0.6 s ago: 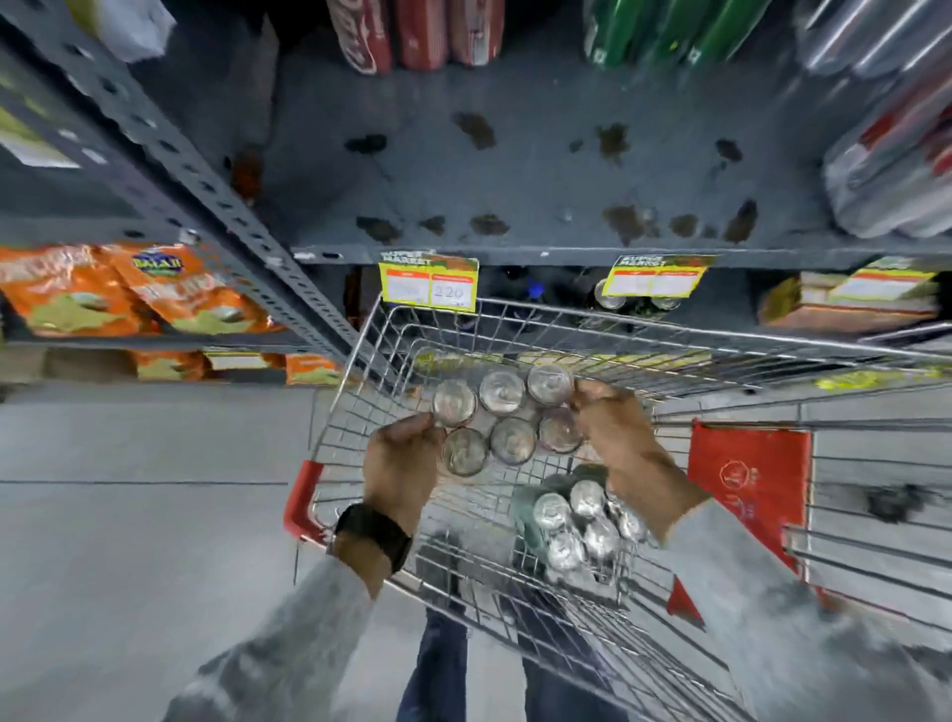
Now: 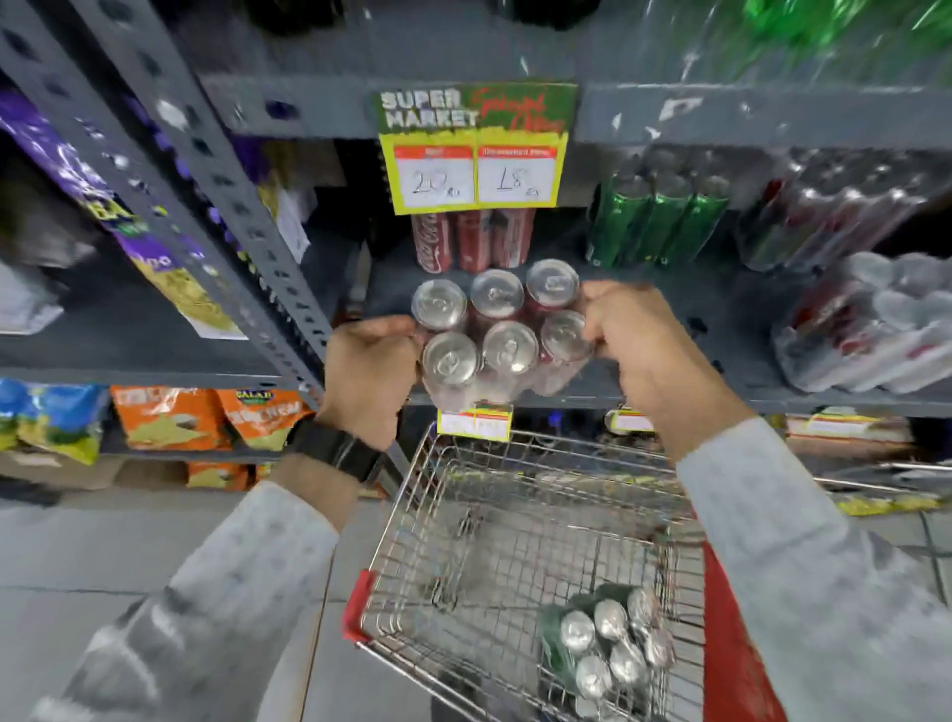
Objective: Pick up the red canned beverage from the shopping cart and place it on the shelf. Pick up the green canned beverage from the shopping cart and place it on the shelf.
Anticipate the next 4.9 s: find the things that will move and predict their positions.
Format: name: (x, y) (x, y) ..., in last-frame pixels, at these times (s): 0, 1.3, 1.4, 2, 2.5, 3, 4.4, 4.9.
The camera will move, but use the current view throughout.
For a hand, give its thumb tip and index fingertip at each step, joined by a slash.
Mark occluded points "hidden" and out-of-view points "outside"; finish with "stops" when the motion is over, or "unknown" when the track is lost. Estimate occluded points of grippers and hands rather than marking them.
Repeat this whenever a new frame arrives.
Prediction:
six-pack of red Coca-Cola cans: (498, 335) (461, 313) stops
six-pack of green cans: (607, 643) (618, 642) (622, 642) (648, 608) (784, 380) (741, 310) (701, 321) (697, 321)
right hand: (584, 340)/(568, 322) (660, 609)/(656, 613) (660, 616)/(654, 621) (723, 624)/(701, 599) (854, 351)/(803, 346) (770, 278)/(762, 286) (770, 309)/(766, 284) (772, 304)/(766, 282)

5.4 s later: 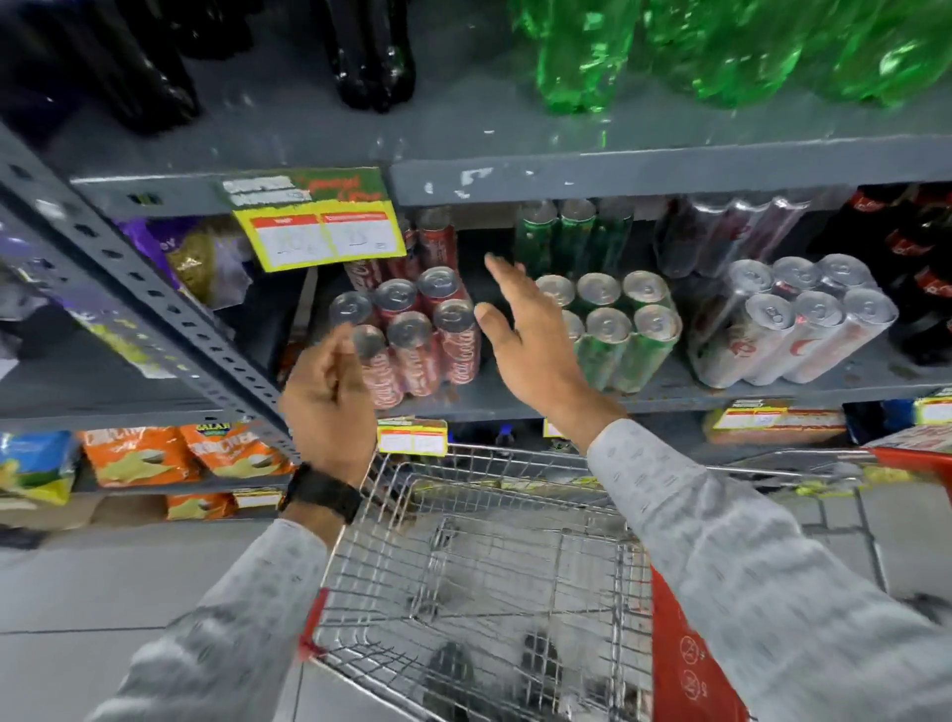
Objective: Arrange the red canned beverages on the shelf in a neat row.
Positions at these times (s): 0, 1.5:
right hand: (482, 311)/(490, 263) (442, 336)/(455, 310)

